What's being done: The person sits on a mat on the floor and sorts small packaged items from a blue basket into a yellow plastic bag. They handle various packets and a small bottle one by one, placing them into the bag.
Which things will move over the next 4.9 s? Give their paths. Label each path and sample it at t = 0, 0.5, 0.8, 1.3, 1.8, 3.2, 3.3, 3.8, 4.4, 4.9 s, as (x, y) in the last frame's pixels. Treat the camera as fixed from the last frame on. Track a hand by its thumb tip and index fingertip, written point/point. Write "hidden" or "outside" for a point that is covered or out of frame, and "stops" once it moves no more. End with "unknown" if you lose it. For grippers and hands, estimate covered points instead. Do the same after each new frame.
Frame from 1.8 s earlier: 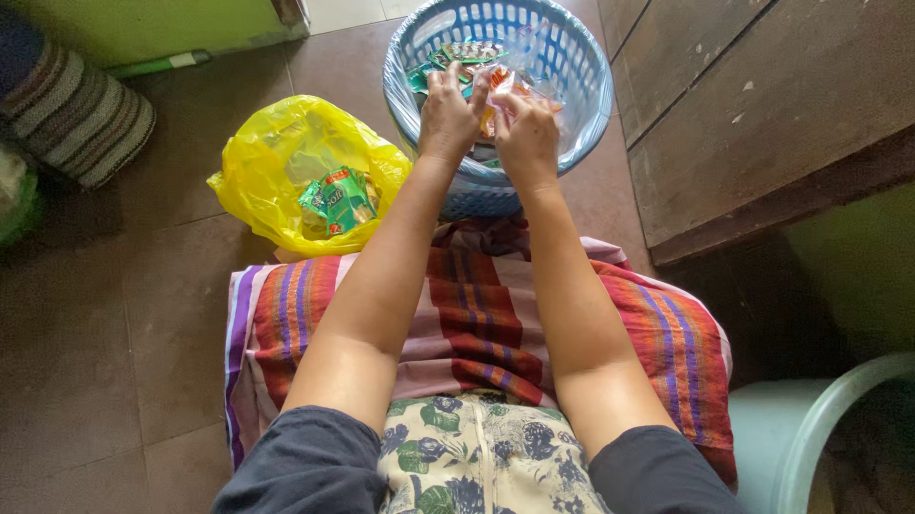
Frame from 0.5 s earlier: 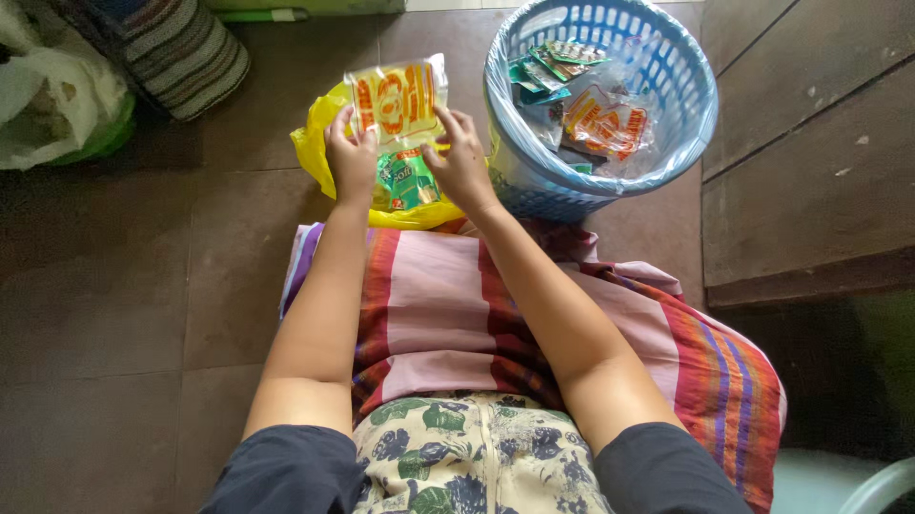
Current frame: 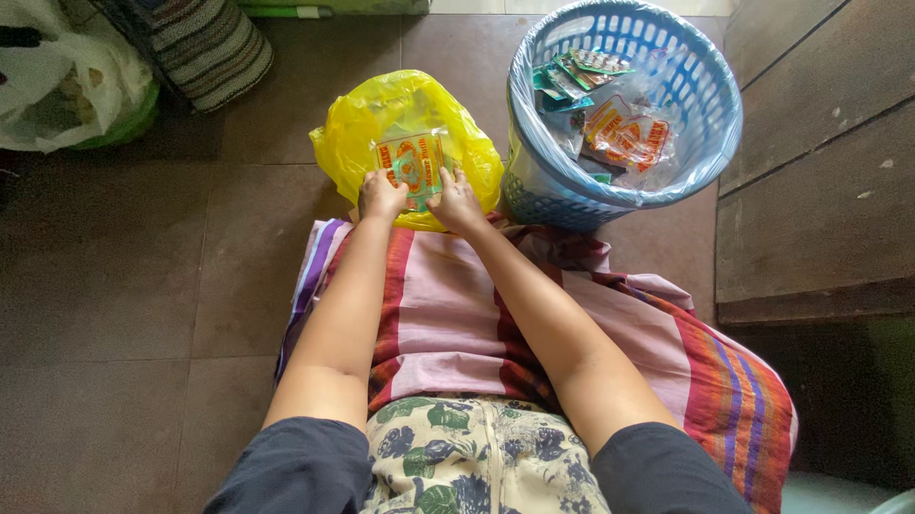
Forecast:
clear wrapper with orange print: (413, 167) (436, 165) stops
teal and white SoSoft sachet: (563, 94) (563, 94) (563, 94) (599, 102) (599, 97) (622, 83) (624, 77) (637, 64) (663, 64) (645, 70)
left hand: (403, 184)/(387, 175) (437, 140)/(421, 117) (529, 101)/(524, 72) (579, 103)/(584, 92) (584, 98)/(586, 93) (625, 84)/(627, 55) (613, 88)/(622, 38) (605, 72)/(605, 62) (615, 100)/(623, 77) (605, 61)/(602, 32)
right hand: (426, 201)/(444, 163) (445, 151)/(450, 117) (534, 112)/(541, 74) (601, 122)/(607, 98) (595, 117)/(594, 97) (620, 93)/(625, 97) (627, 88)/(633, 96) (667, 74)/(689, 72) (636, 91)/(618, 94) (654, 87)/(638, 82)

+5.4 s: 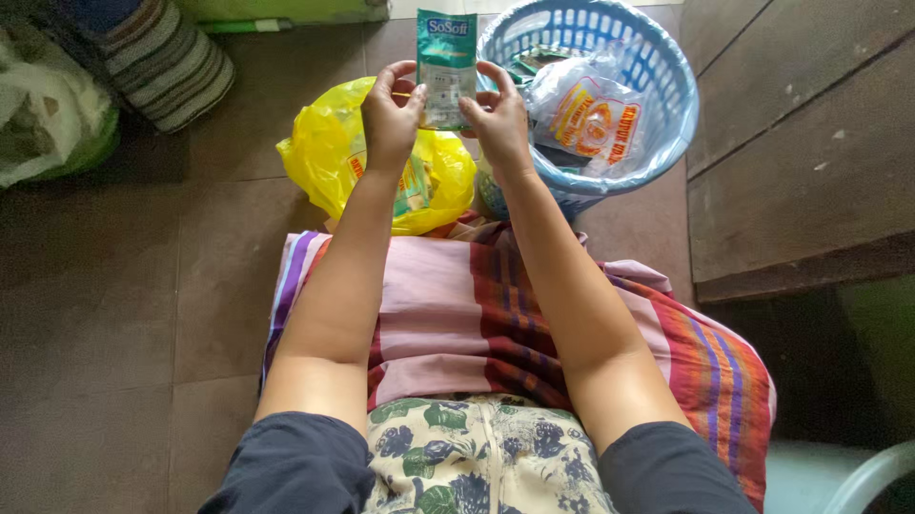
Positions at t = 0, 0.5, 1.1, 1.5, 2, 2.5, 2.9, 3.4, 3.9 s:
teal and white SoSoft sachet: (446, 70) (370, 147) (379, 174) stops
clear Mawar wrapper with orange print: (595, 123) (595, 123) (595, 123) (595, 123) (595, 123) (599, 111) (598, 116) (596, 122) (597, 101)
crumpled white plastic bag: (560, 83) (560, 83) (560, 83) (560, 83) (560, 83) (560, 83) (560, 83) (590, 61) (598, 55)
left hand: (423, 89)/(415, 70) (359, 166)/(349, 150) (378, 201)/(377, 193) (383, 205)/(380, 197) (421, 94)/(416, 91) (571, 87)/(569, 51) (561, 83)/(572, 53) (559, 87)/(551, 72) (568, 42)/(555, 54)
right hand: (460, 100)/(476, 67) (383, 176)/(385, 148) (402, 214)/(388, 202) (404, 218)/(389, 207) (438, 131)/(429, 115) (568, 94)/(582, 73) (552, 123)/(571, 86) (534, 138)/(574, 83) (574, 110)/(587, 71)

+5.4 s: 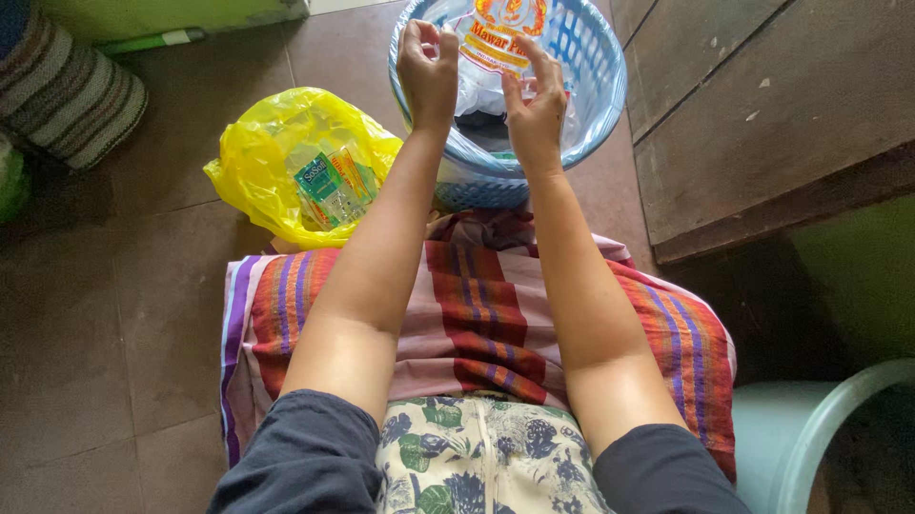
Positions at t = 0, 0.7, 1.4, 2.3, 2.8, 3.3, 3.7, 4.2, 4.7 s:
clear Mawar wrapper with orange print: (503, 31) (366, 54) (308, 132) (332, 186) (327, 184) stops
crumpled white plastic bag: (483, 89) (483, 89) (483, 89) (483, 89) (483, 89) (483, 89) (483, 89) (500, 59) (510, 61)
left hand: (446, 28)/(435, 40) (325, 75)/(312, 74) (296, 160)/(279, 158) (337, 214)/(328, 207) (331, 208)/(326, 205) (327, 134)/(310, 118) (458, 75)/(457, 37) (465, 72)/(467, 22) (516, 93)/(484, 26)
right hand: (504, 77)/(519, 37) (389, 100)/(390, 58) (338, 170)/(331, 150) (357, 221)/(350, 202) (354, 217)/(343, 189) (336, 129)/(334, 97) (491, 67)/(497, 35) (478, 92)/(488, 79) (541, 68)/(550, 43)

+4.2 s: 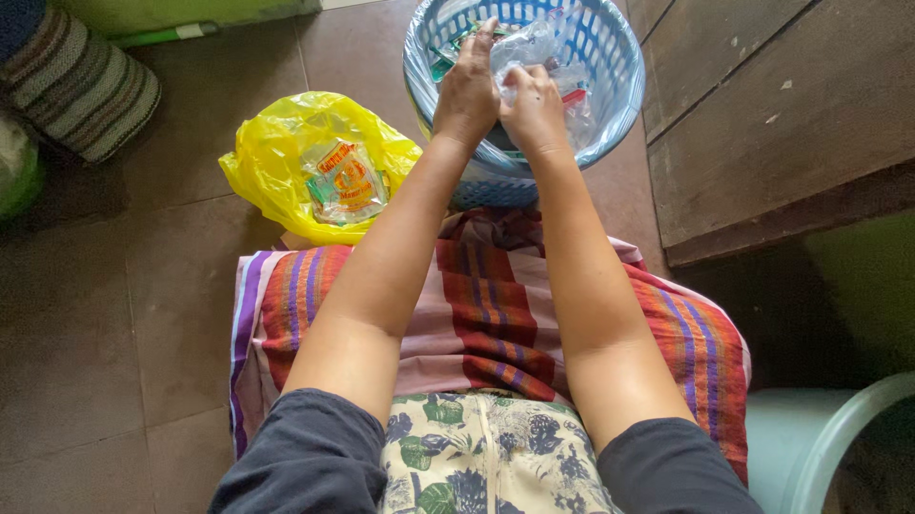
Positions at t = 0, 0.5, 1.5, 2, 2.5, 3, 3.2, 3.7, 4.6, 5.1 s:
crumpled white plastic bag: (520, 57) (531, 60) (523, 48) (525, 65) (493, 54) (453, 43) (393, 66) (345, 162) (347, 176) (316, 170)
left hand: (484, 71)/(488, 20) (537, 93)/(506, 24) (497, 56)/(492, 26) (507, 80)/(505, 57) (492, 50)/(480, 32) (445, 43)/(440, 6) (383, 66)/(370, 42) (334, 170)/(332, 160) (337, 182)/(340, 180) (379, 91)/(380, 68)
right hand: (497, 91)/(508, 78) (562, 67)/(573, 41) (531, 56)/(534, 47) (537, 55)/(555, 23) (491, 82)/(507, 34) (464, 63)/(472, 39) (408, 73)/(406, 50) (354, 165)/(342, 149) (351, 182)/(345, 171) (393, 100)/(383, 82)

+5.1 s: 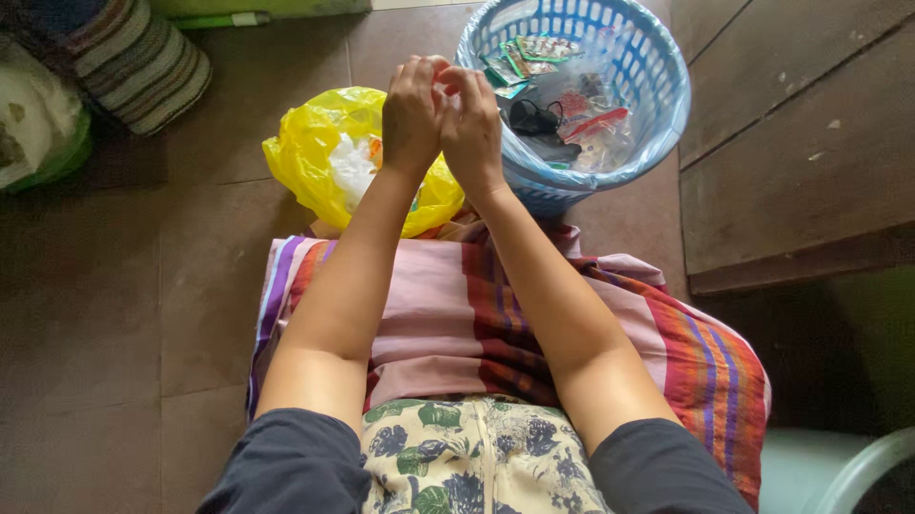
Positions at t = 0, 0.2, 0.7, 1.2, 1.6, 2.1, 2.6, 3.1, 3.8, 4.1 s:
black face mask: (539, 128) (539, 128) (549, 115) (547, 117) (544, 125) (583, 82) (575, 77) (507, 61) (393, 158) (402, 159)
left hand: (438, 89)/(443, 66) (503, 74)/(509, 48) (534, 87)/(542, 78) (536, 78)/(551, 69) (544, 78)/(558, 63) (572, 91)/(585, 56) (564, 66)/(575, 47) (498, 56)/(497, 37) (394, 169)/(389, 153) (401, 193)/(399, 170)
right hand: (452, 99)/(445, 80) (519, 79)/(512, 61) (557, 116)/(557, 94) (546, 133)/(558, 102) (546, 147)/(555, 101) (584, 73)/(600, 61) (581, 78)/(585, 54) (512, 58)/(516, 42) (402, 156)/(396, 148) (420, 176)/(411, 159)

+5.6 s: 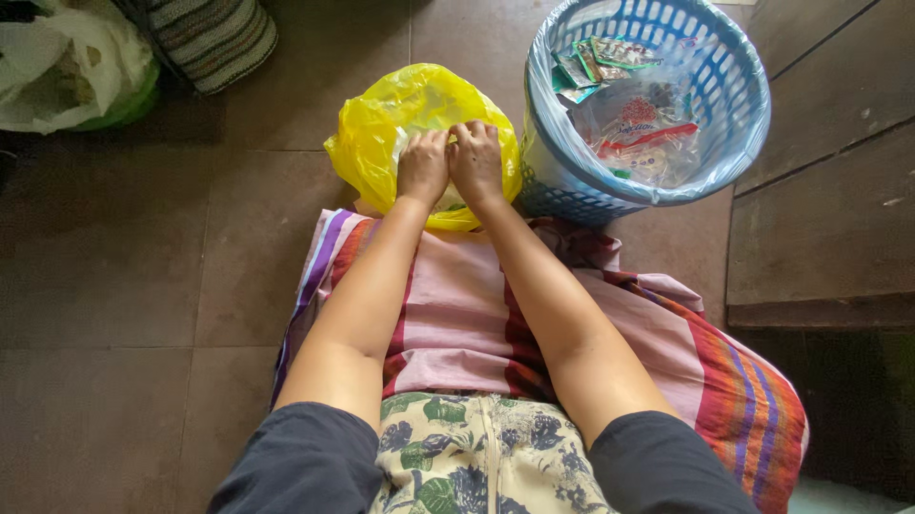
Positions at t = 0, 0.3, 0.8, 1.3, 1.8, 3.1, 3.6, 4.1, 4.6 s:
black face mask: (450, 140) (495, 156) (495, 156) (495, 156) (495, 156) (495, 156) (495, 156) (495, 156) hidden
teal SoSoft sachet with red label: (572, 80) (572, 80) (599, 74) (595, 72) (614, 61) (622, 64) (620, 58) (558, 36) (436, 116)
left hand: (449, 147)/(446, 135) (482, 88)/(483, 67) (590, 93)/(590, 82) (586, 88)/(583, 80) (618, 69)/(611, 69) (606, 67)/(605, 12) (594, 52)/(602, 13) (537, 40)/(532, 15) (423, 123)/(414, 109)
right hand: (452, 144)/(452, 129) (491, 91)/(491, 69) (606, 95)/(605, 83) (602, 101)/(599, 85) (620, 81)/(618, 75) (646, 85)/(646, 66) (636, 71)/(663, 46) (587, 50)/(609, 25) (458, 132)/(461, 107)

